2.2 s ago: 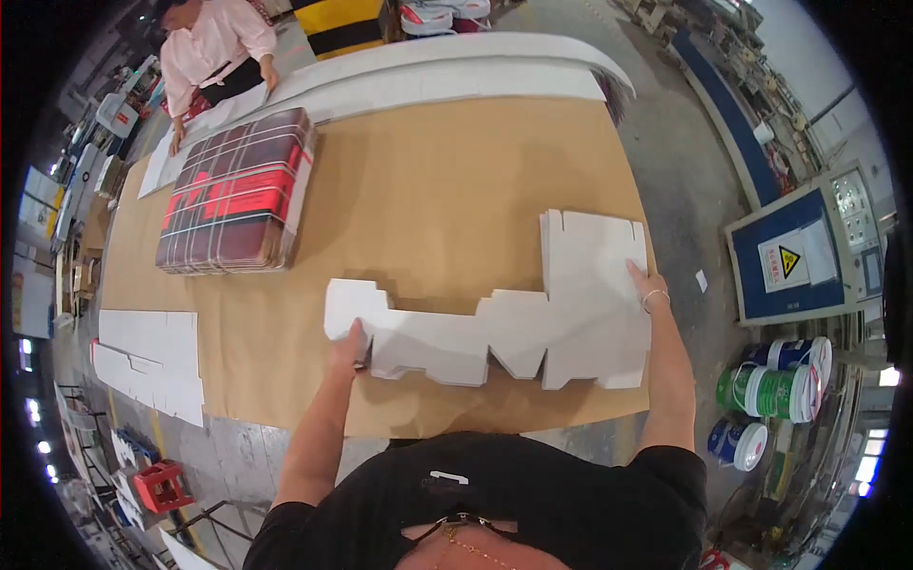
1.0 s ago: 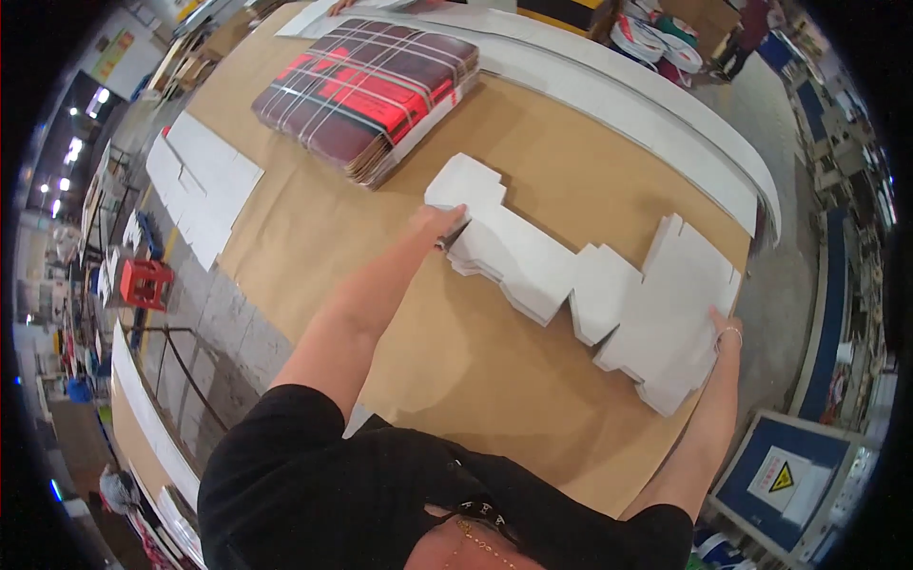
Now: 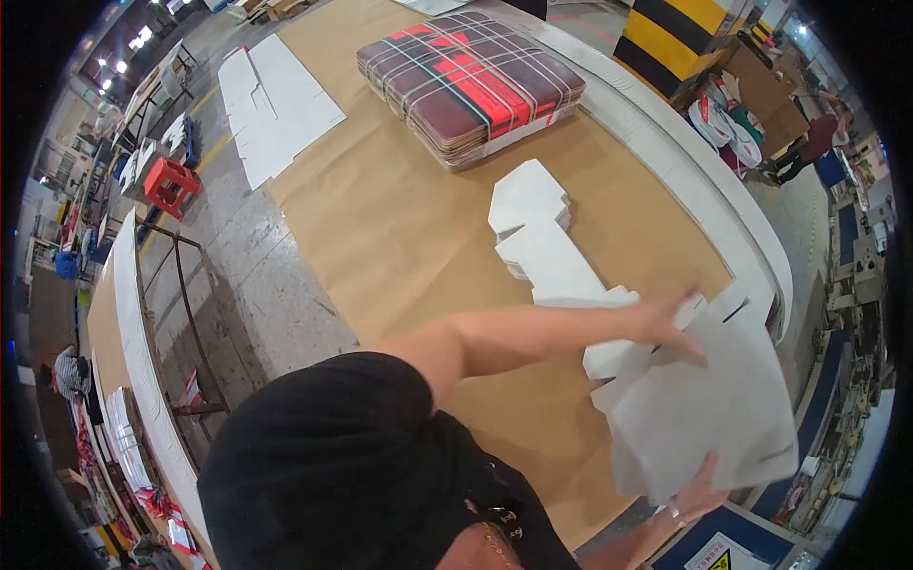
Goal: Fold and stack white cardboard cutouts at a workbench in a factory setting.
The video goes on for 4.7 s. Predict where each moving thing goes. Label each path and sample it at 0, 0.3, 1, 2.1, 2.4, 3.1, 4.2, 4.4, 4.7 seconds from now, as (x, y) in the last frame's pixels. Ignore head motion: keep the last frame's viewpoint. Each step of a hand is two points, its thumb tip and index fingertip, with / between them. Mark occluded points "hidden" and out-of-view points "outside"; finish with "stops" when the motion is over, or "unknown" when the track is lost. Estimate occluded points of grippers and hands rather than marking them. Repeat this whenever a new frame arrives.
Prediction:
stack of white cardboard cutouts: (642, 370) (581, 421) (476, 411) (429, 409) (446, 396) (480, 388) (472, 396) (470, 404) (459, 404)
left hand: (688, 348)/(699, 281) (617, 493)/(663, 437) (461, 470)/(512, 412) (399, 355)/(426, 322) (389, 280)/(414, 268) (390, 307)/(423, 287) (387, 242)/(383, 247) (374, 239)/(381, 250) (365, 258)/(378, 259)
right hand: (712, 450)/(723, 451) (616, 552)/(640, 552) (523, 520)/(564, 514) (494, 506)/(501, 496) (499, 490)/(523, 482) (562, 481)/(578, 480) (584, 464)/(582, 466) (578, 470)/(579, 478) (572, 472)/(579, 486)

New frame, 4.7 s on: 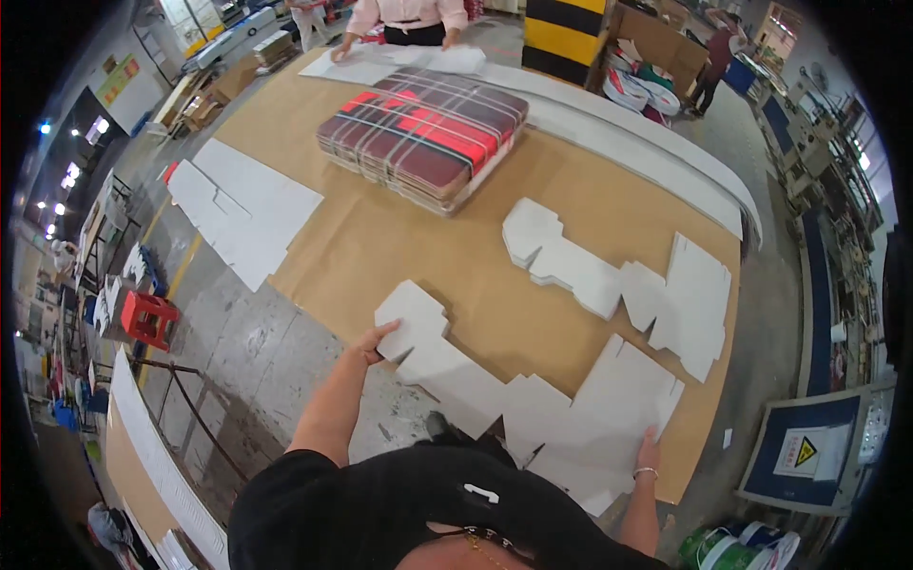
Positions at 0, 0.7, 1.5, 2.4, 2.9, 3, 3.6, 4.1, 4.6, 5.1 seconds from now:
stack of white cardboard cutouts: (534, 413) (396, 363) (238, 255) (233, 222) (254, 241) (253, 241) (245, 232) (237, 222) (244, 230) (247, 229)
left hand: (398, 318)/(406, 317) (244, 287)/(268, 286) (167, 233)/(181, 237) (193, 184)/(203, 189) (206, 201)/(215, 206) (206, 201)/(214, 206) (206, 202)/(217, 206) (200, 188)/(204, 175) (197, 189)/(205, 186) (217, 206)/(224, 185)
right hand: (650, 427)/(659, 439) (615, 365)/(651, 378) (347, 218)/(372, 254) (308, 227)/(327, 262) (331, 245)/(350, 278) (329, 242)/(349, 275) (267, 251)/(286, 227) (264, 256)/(284, 230) (269, 259)/(289, 232) (275, 263)/(296, 236)

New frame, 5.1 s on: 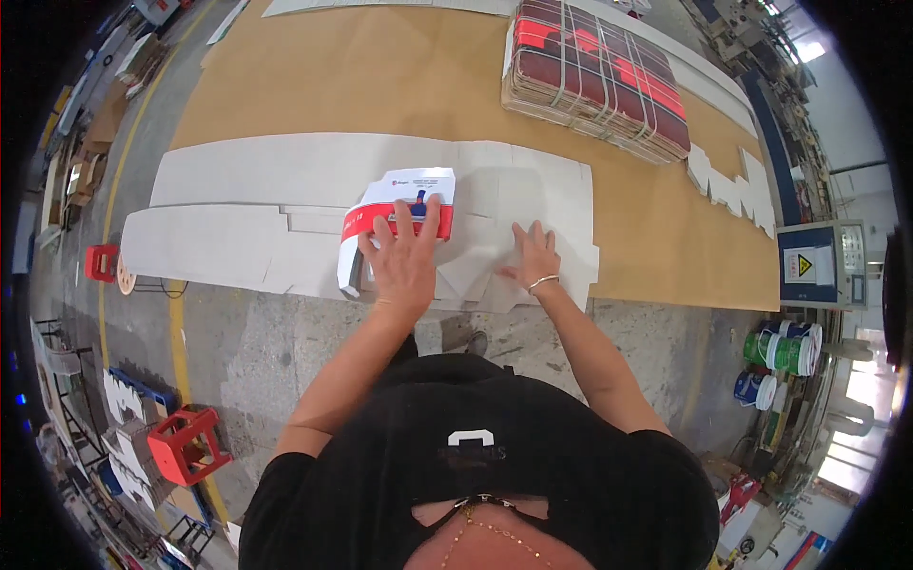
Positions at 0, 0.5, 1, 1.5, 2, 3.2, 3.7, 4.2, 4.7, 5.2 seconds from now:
stack of white cardboard cutouts: (464, 249) (433, 262) (465, 249) (430, 254) (462, 229) (443, 261) (419, 244) (368, 209) (387, 196) (432, 257)
left hand: (401, 239)/(409, 192) (256, 264)/(266, 248) (381, 244)/(384, 193) (307, 260)/(309, 237) (392, 235)/(367, 196) (319, 261)/(312, 255) (337, 267)/(338, 255) (335, 234)/(337, 231) (345, 238)/(351, 235) (342, 249)/(320, 230)
right hand: (502, 273)/(518, 225) (511, 273)/(527, 226) (527, 268)/(541, 221) (552, 263)/(562, 220) (553, 258)/(562, 217) (510, 279)/(529, 239) (533, 275)/(546, 242) (438, 228)/(418, 208) (401, 270)/(380, 257) (466, 288)/(472, 246)

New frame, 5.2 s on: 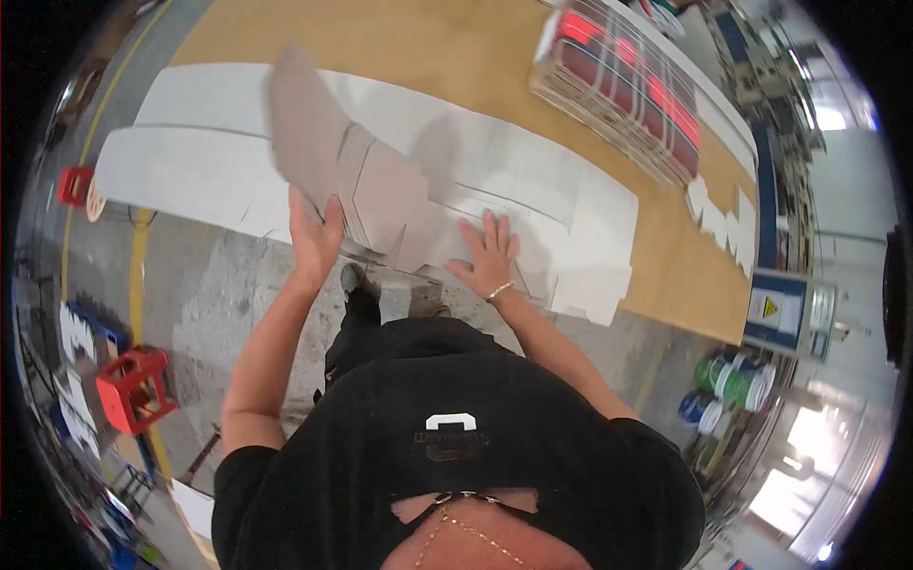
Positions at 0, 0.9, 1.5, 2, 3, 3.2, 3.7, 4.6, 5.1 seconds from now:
stack of white cardboard cutouts: (425, 228) (420, 227) (406, 224) (373, 235) (380, 225) (379, 233) (394, 231) (376, 229) (370, 226)
left hand: (335, 203)/(315, 178) (296, 202)/(300, 190) (296, 210)/(289, 195) (248, 214)/(262, 201) (264, 204)/(284, 214) (264, 204)/(281, 216) (269, 224)/(287, 214) (319, 243)/(316, 233) (318, 241)/(314, 232)
right hand: (450, 265)/(465, 225) (462, 270)/(478, 230) (467, 270)/(483, 229) (339, 163)/(344, 139) (328, 160)/(342, 155) (327, 158)/(342, 157) (366, 173)/(384, 163) (345, 160)/(351, 148) (340, 161)/(343, 148)

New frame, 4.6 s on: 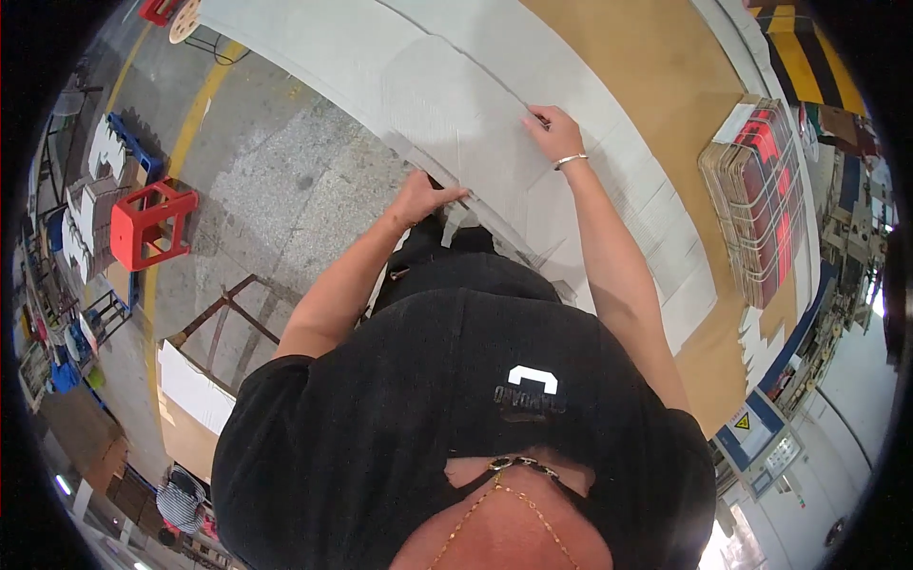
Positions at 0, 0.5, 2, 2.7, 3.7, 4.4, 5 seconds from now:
stack of white cardboard cutouts: (525, 207) (519, 199) (556, 219) (573, 240) (587, 253) (580, 239) (578, 237)
left hand: (467, 193)/(460, 175) (465, 189)/(459, 173) (464, 179)/(465, 167) (459, 146)/(454, 132) (513, 163)/(523, 132) (466, 137)/(453, 116) (444, 131)/(444, 117)
right hand: (524, 121)/(532, 109) (517, 117)/(522, 104) (592, 265)/(624, 250) (567, 285)/(605, 261) (577, 295)/(615, 272) (581, 300)/(618, 277) (584, 302)/(620, 279)

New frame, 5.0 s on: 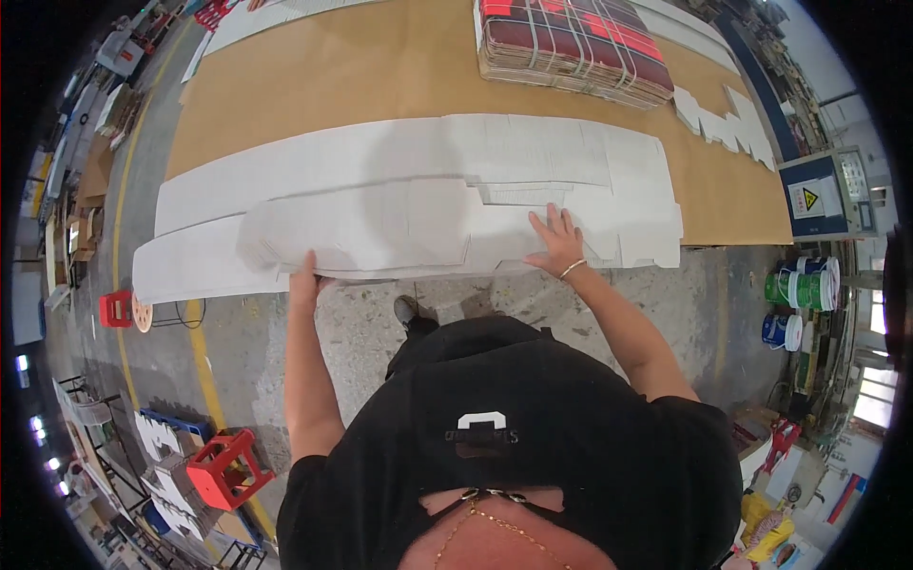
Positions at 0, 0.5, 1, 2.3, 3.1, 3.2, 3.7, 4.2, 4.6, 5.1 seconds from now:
stack of white cardboard cutouts: (459, 225) (463, 226) (464, 226) (479, 226) (469, 224) (471, 225) (472, 224) (472, 223) (488, 221) (398, 243)
left hand: (309, 255)/(308, 247) (303, 246)/(309, 239) (307, 243)/(302, 233) (327, 235)/(302, 201) (311, 240)/(302, 226) (303, 249)/(291, 238) (301, 246)/(297, 240) (305, 239)/(288, 224) (330, 226)/(313, 191) (297, 266)/(297, 266)
right hand: (528, 261)/(531, 215) (534, 263)/(539, 217) (538, 262)/(543, 217) (547, 261)/(550, 215) (554, 261)/(557, 214) (553, 260)/(556, 214) (554, 260)/(558, 214) (554, 260)/(558, 214) (554, 259)/(557, 213) (331, 209)/(324, 184)

